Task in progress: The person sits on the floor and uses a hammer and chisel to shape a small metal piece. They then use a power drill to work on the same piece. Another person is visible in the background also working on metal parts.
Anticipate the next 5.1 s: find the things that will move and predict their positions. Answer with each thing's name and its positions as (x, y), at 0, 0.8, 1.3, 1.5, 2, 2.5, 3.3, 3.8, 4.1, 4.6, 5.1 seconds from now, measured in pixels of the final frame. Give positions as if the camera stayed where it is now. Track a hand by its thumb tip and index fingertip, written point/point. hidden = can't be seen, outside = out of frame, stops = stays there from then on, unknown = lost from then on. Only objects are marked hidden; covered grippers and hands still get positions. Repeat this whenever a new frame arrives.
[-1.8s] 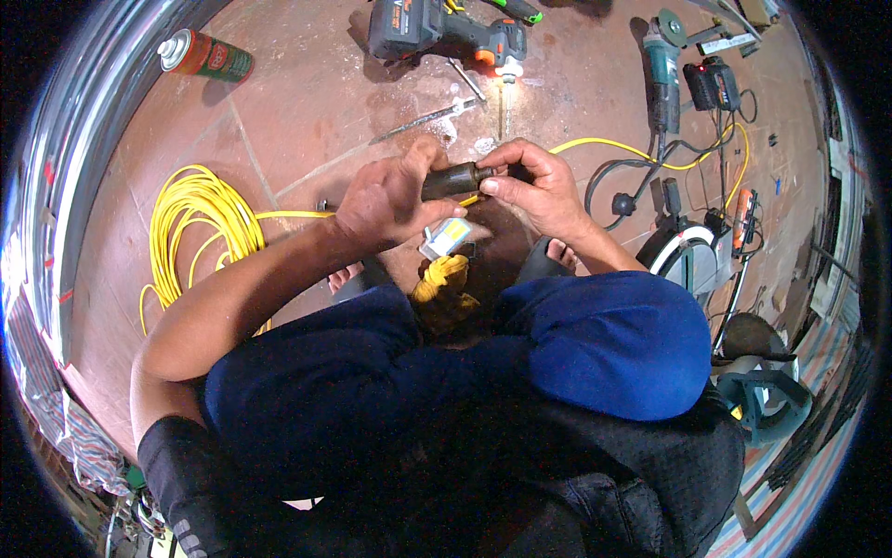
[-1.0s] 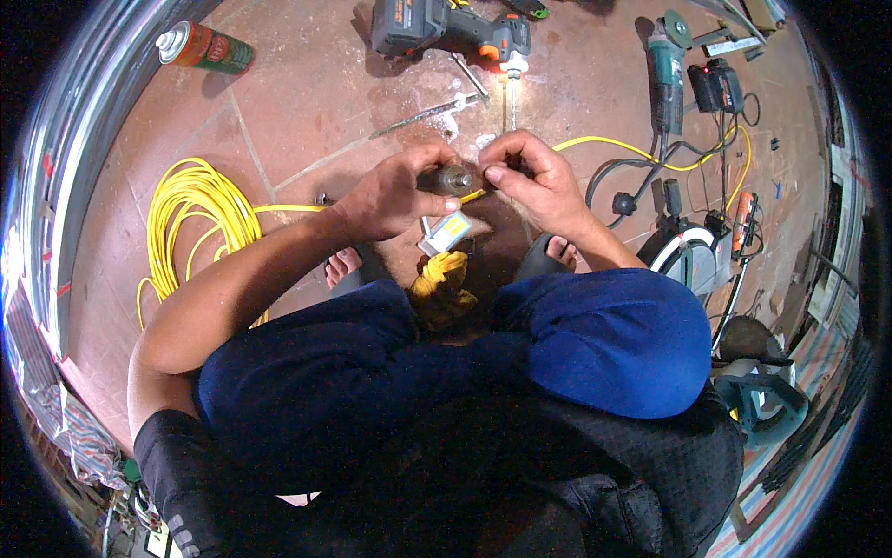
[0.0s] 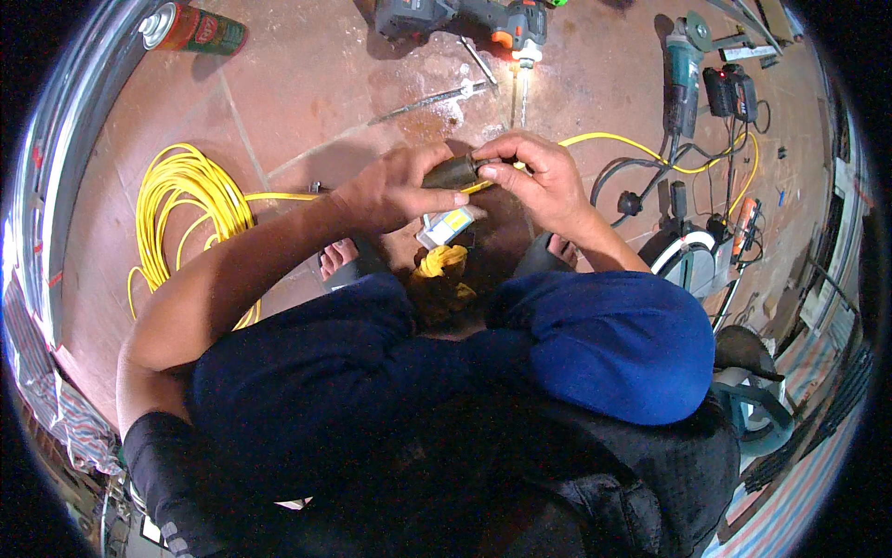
dark metal cylinder with narrow shaft: (450, 173) (449, 174) (470, 138) (468, 129) (460, 145) (471, 172) (467, 164) (460, 160) (459, 160) (449, 169) (462, 176)
left hand: (457, 207)/(460, 169) (450, 205)/(457, 166) (473, 166)/(484, 127) (477, 154)/(481, 124) (483, 181)/(449, 153) (490, 210)/(470, 156) (470, 197)/(458, 156) (462, 152)/(460, 156) (462, 148)/(453, 173) (452, 134)/(456, 183) (472, 180)/(474, 183)
right hand: (486, 172)/(484, 160) (481, 164)/(483, 164) (506, 139)/(491, 159) (508, 136)/(497, 141) (499, 143)/(487, 137) (488, 179)/(491, 160) (517, 147)/(510, 139) (519, 135)/(506, 133) (517, 136)/(499, 133) (503, 155)/(488, 133) (498, 150)/(490, 139)

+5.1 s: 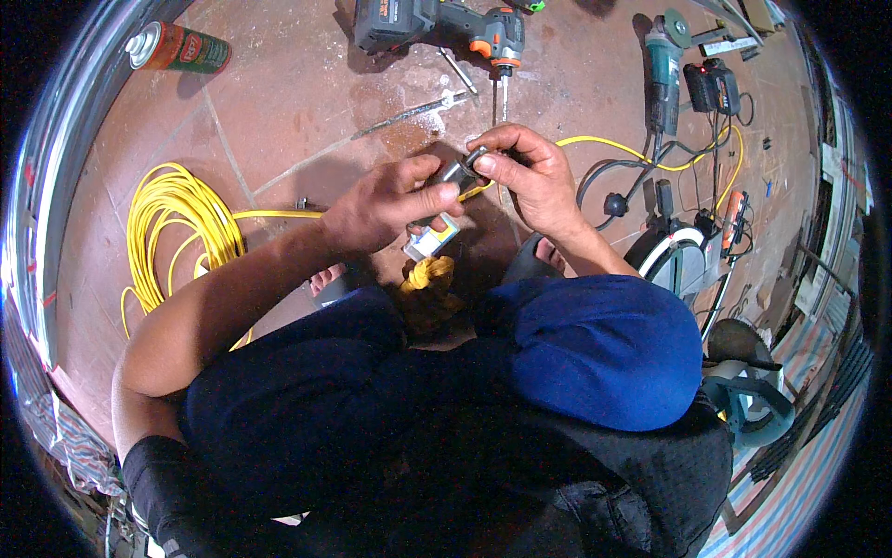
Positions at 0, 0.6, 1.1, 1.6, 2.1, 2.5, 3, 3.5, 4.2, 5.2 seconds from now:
dark metal cylinder with narrow shaft: (445, 187) (452, 195) (450, 200) (447, 206) (447, 211) (447, 213) (440, 190) (436, 189) (437, 194) (440, 201)
left hand: (453, 190)/(457, 194) (458, 189)/(473, 185) (454, 190)/(469, 191) (448, 194)/(464, 198) (453, 200)/(466, 202) (453, 202)/(466, 202) (450, 220)/(453, 183) (438, 215)/(441, 172) (444, 225)/(446, 189) (442, 227)/(447, 191)
right hand: (479, 159)/(470, 149) (469, 155)/(451, 155) (463, 155)/(450, 155) (459, 161)/(445, 161) (459, 166)/(442, 165) (460, 167)/(444, 169) (450, 193)/(442, 178) (446, 206)/(442, 185) (441, 214)/(456, 190) (443, 184)/(445, 188)

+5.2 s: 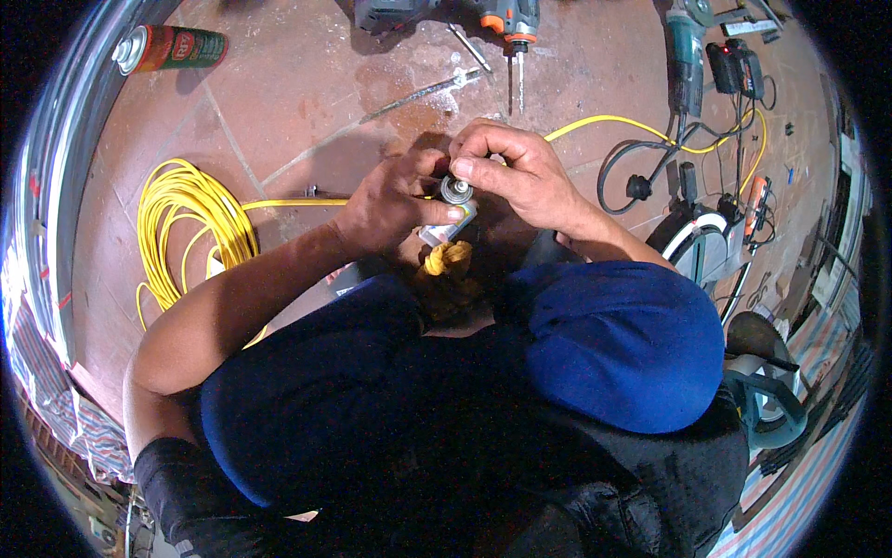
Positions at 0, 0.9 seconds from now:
right hand: (456, 171)/(459, 174) (474, 154)/(459, 160)

